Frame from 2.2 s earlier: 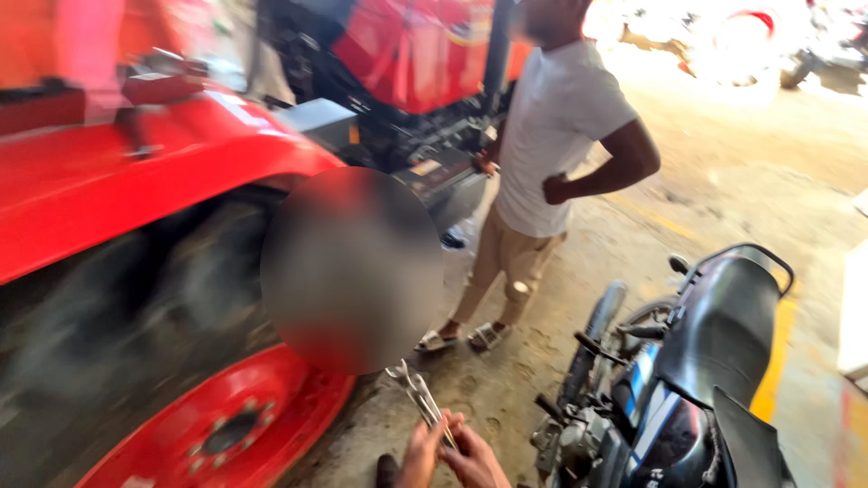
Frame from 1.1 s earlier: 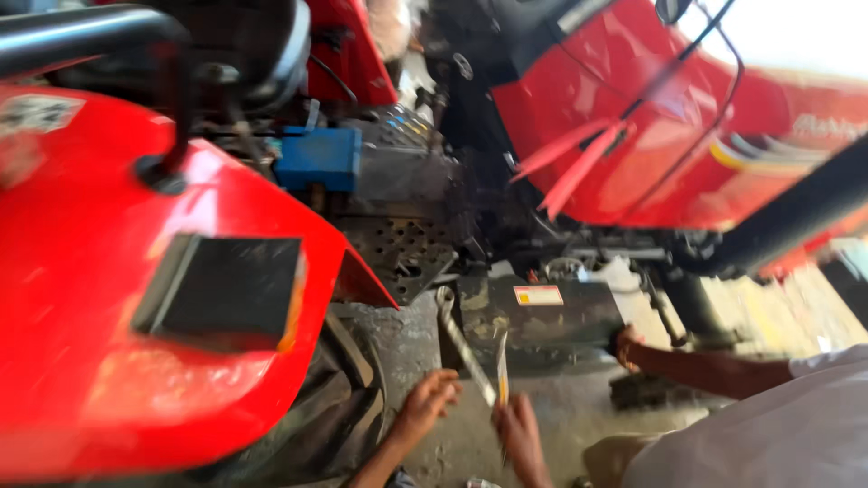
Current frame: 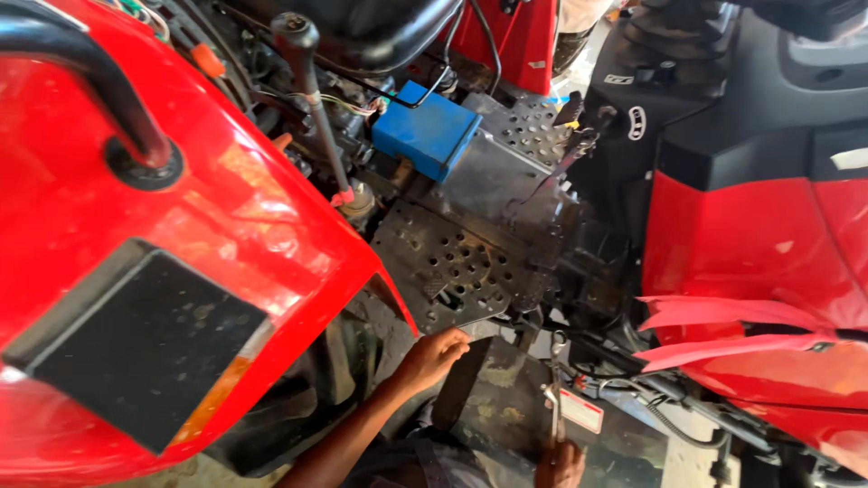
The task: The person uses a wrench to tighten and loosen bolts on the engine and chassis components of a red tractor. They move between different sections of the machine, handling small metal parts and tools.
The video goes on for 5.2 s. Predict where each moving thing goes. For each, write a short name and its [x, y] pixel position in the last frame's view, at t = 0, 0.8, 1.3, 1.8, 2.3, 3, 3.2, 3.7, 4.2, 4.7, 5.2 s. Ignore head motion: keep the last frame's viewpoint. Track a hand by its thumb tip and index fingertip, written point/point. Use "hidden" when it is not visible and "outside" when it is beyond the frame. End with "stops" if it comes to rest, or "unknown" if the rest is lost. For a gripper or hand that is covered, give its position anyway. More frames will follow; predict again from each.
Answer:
ring wrench with yellow band: [556, 434] [569, 422] [457, 248] [437, 189] [417, 170] [412, 175] [416, 174] [441, 168] [432, 178] stops
left hand: [465, 348]/[465, 342] [398, 336]/[406, 332] [430, 262]/[428, 248] [437, 219]/[430, 209] [447, 224]/[449, 221] [438, 223]/[438, 217] [424, 210]/[422, 202] [394, 180]/[388, 167] [387, 171]/[388, 172] [391, 165]/[381, 173] [389, 165]/[381, 171]
right hand: [548, 430]/[562, 430] [552, 431]/[569, 428] [465, 257]/[456, 258] [440, 198]/[432, 181] [424, 179]/[413, 162] [417, 181]/[407, 166] [420, 181]/[409, 165] [442, 172]/[442, 170] [443, 181]/[443, 179] [476, 189]/[474, 197] [491, 177]/[491, 170]

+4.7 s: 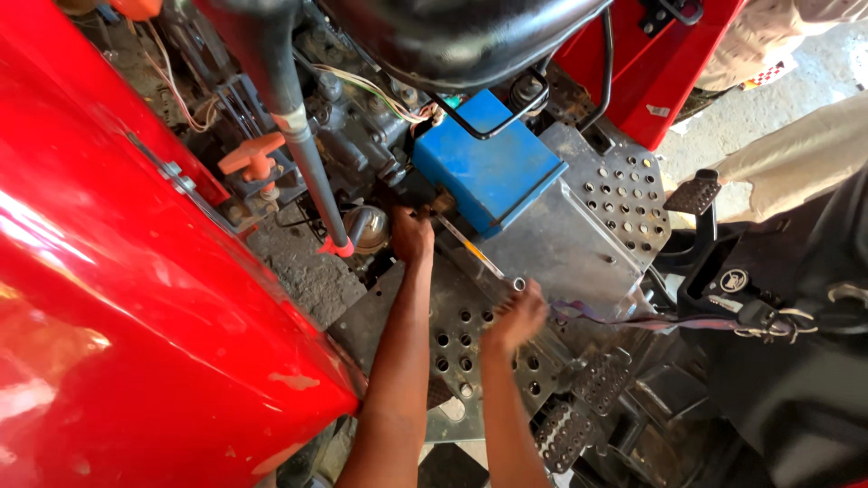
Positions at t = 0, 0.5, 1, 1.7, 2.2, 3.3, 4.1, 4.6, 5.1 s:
ring wrench with yellow band: [475, 251] [477, 244] [478, 237] [469, 257] [484, 240] [476, 243] [405, 257] [447, 261] [423, 263]
left hand: [427, 204]/[410, 209] [424, 204]/[411, 207] [427, 204]/[413, 207] [423, 209]/[413, 199] [429, 205]/[415, 203] [451, 260]/[437, 241] [470, 329]/[446, 294] [474, 332]/[443, 291] [476, 333]/[445, 290]
right hand: [533, 283]/[525, 289] [561, 276]/[562, 262] [486, 250]/[497, 258] [466, 278]/[478, 276] [498, 249]/[508, 259] [479, 254]/[487, 250] [413, 245]/[406, 247] [445, 263]/[440, 259] [430, 243]/[421, 244]

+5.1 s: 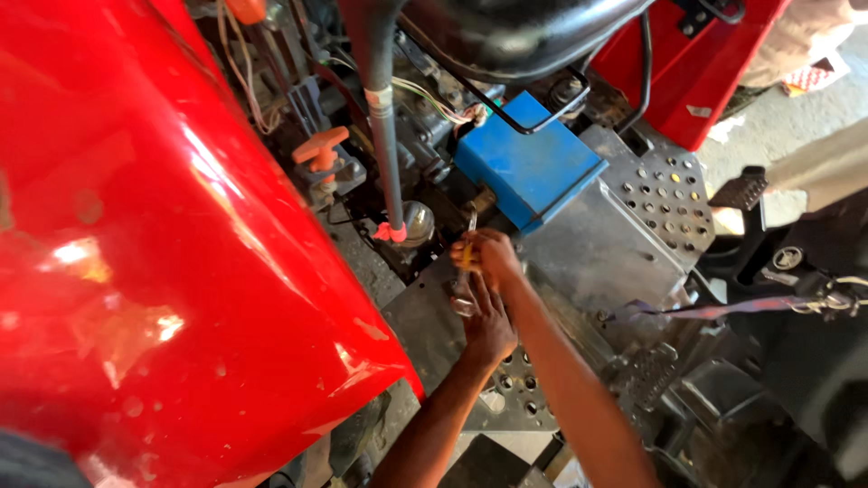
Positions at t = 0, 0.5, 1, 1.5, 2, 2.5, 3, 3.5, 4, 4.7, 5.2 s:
ring wrench with yellow band: [468, 253] [445, 243] [505, 236] [451, 246] [482, 258] [448, 251] [463, 256] [489, 256] [506, 236] [463, 248] [474, 257]
right hand: [475, 233]/[466, 235] [459, 224]/[453, 223] [500, 228]/[494, 234] [465, 226]/[456, 229] [486, 237]/[478, 238] [460, 227]/[452, 231] [471, 232]/[467, 230] [489, 238]/[481, 243] [500, 234]/[496, 234] [471, 229]/[463, 231] [474, 243]/[466, 254]

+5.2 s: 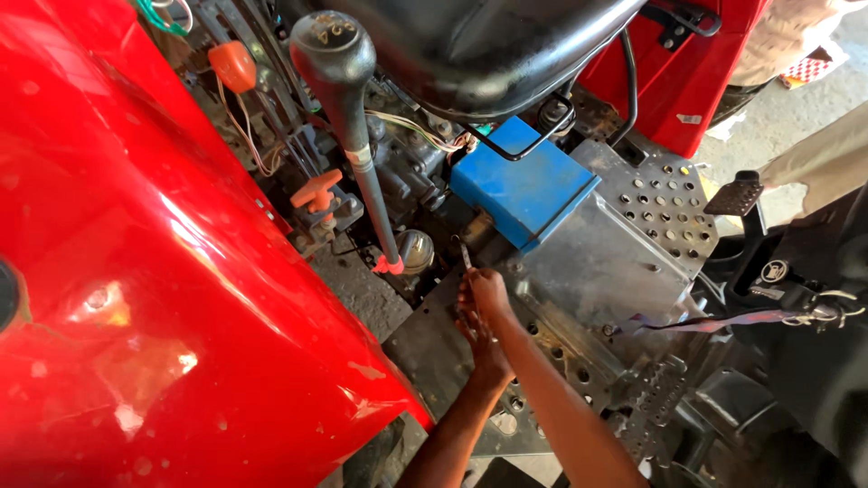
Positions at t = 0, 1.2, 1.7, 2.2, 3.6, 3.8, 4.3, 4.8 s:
ring wrench with yellow band: [472, 282] [452, 280] [459, 280] [500, 254] [494, 258] [495, 255] [464, 279] [470, 284]
right hand: [471, 268]/[464, 279] [458, 262]/[450, 269] [465, 261]/[458, 266] [490, 246]/[493, 248] [479, 240]/[480, 250] [493, 243]/[486, 252] [469, 258]/[463, 250] [476, 250]/[469, 257]

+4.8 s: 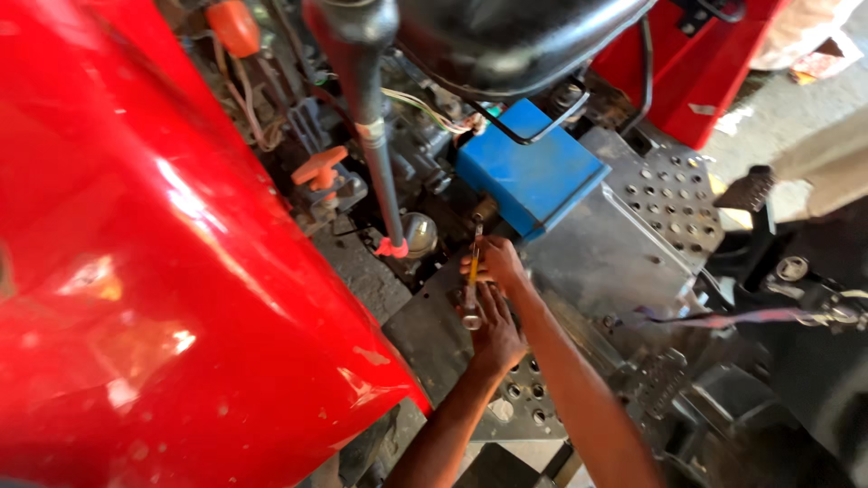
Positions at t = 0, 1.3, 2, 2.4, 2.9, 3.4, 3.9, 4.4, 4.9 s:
ring wrench with yellow band: [473, 270] [443, 250] [508, 237] [464, 266] [501, 239] [454, 258] [501, 240] [440, 250] [460, 262]
right hand: [482, 236]/[473, 242] [465, 224]/[453, 229] [502, 236]/[501, 233] [476, 235]/[466, 239] [490, 235]/[486, 237] [471, 228]/[461, 232] [498, 232]/[493, 237] [461, 227]/[453, 229] [472, 226]/[464, 233]

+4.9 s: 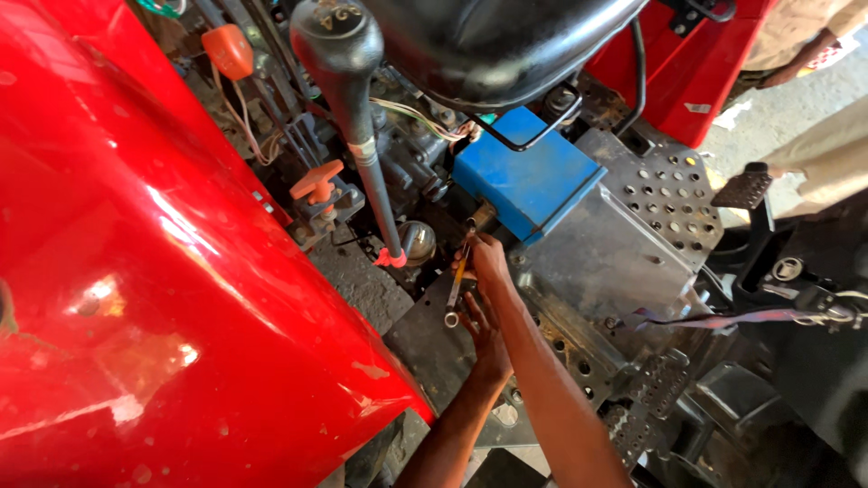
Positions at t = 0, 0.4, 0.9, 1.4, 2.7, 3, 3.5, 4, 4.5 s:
ring wrench with yellow band: [460, 270] [515, 255] [471, 277] [509, 259] [441, 257] [470, 268] [486, 276] [503, 248] [459, 268]
right hand: [471, 233]/[463, 241] [487, 233]/[489, 236] [481, 233]/[472, 237] [492, 226]/[485, 235] [464, 225]/[455, 233] [479, 229]/[471, 226] [492, 236]/[479, 242] [485, 231]/[485, 234] [474, 233]/[463, 239]

